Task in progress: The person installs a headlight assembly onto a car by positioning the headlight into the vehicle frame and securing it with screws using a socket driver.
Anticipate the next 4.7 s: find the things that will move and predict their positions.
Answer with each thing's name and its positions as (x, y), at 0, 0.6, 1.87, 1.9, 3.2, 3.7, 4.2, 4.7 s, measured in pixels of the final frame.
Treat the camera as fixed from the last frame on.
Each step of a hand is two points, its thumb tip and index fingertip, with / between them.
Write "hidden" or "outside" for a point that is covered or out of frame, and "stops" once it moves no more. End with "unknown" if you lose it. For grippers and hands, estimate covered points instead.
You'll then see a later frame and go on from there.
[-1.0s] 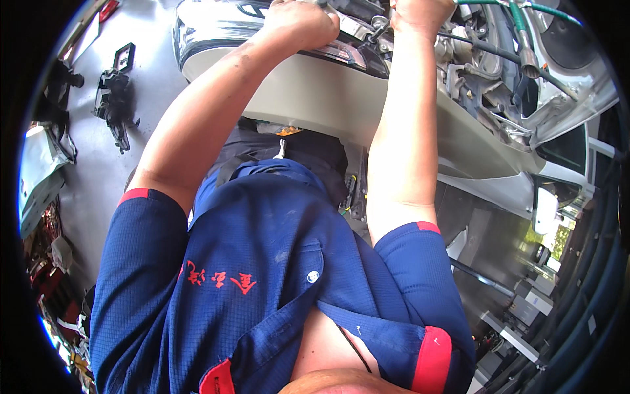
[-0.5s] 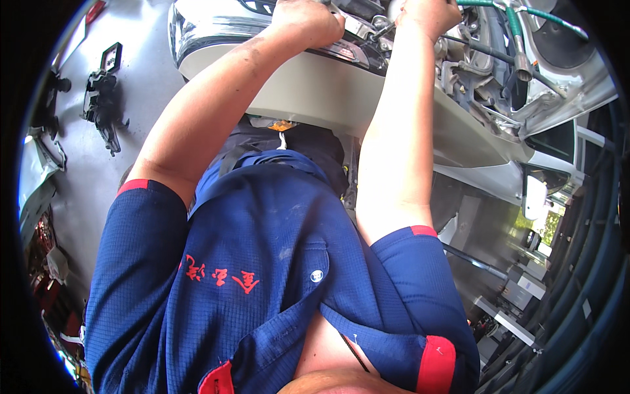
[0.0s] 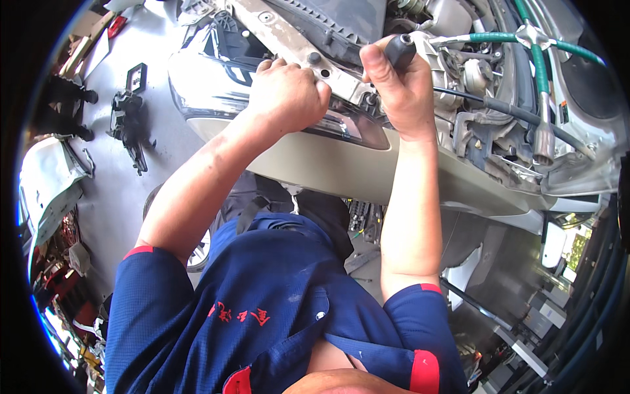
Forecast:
black-handled socket driver: (397, 59) (396, 208) (239, 277) (233, 274) (118, 209) (134, 169) (127, 181) (170, 183)
left hand: (318, 82)/(302, 86) (322, 134)/(311, 97) (291, 130)/(302, 98) (291, 130)/(303, 98) (305, 130)/(302, 97) (315, 104)/(321, 92) (189, 12)/(194, 12) (303, 28)/(325, 21)
right hand: (363, 52)/(373, 67) (379, 190)/(372, 203) (234, 269)/(231, 275) (228, 265)/(224, 271) (118, 200)/(114, 201) (132, 159)/(133, 165) (128, 173)/(129, 178) (169, 174)/(171, 179)

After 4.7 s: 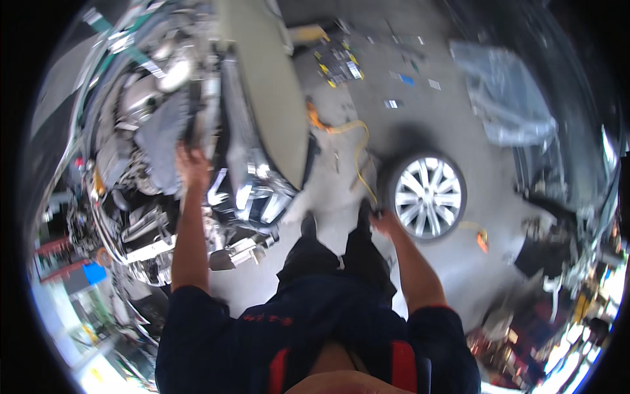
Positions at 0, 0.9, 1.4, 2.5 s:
black-handled socket driver: (377, 215) (374, 190) (388, 263) hidden
left hand: (197, 153)/(185, 142) (181, 164)/(164, 144) (197, 141)/(181, 128) (347, 337)/(350, 333)
right hand: (368, 218)/(374, 217) (370, 200)/(370, 199) (383, 258)/(382, 263) (395, 198)/(398, 202)

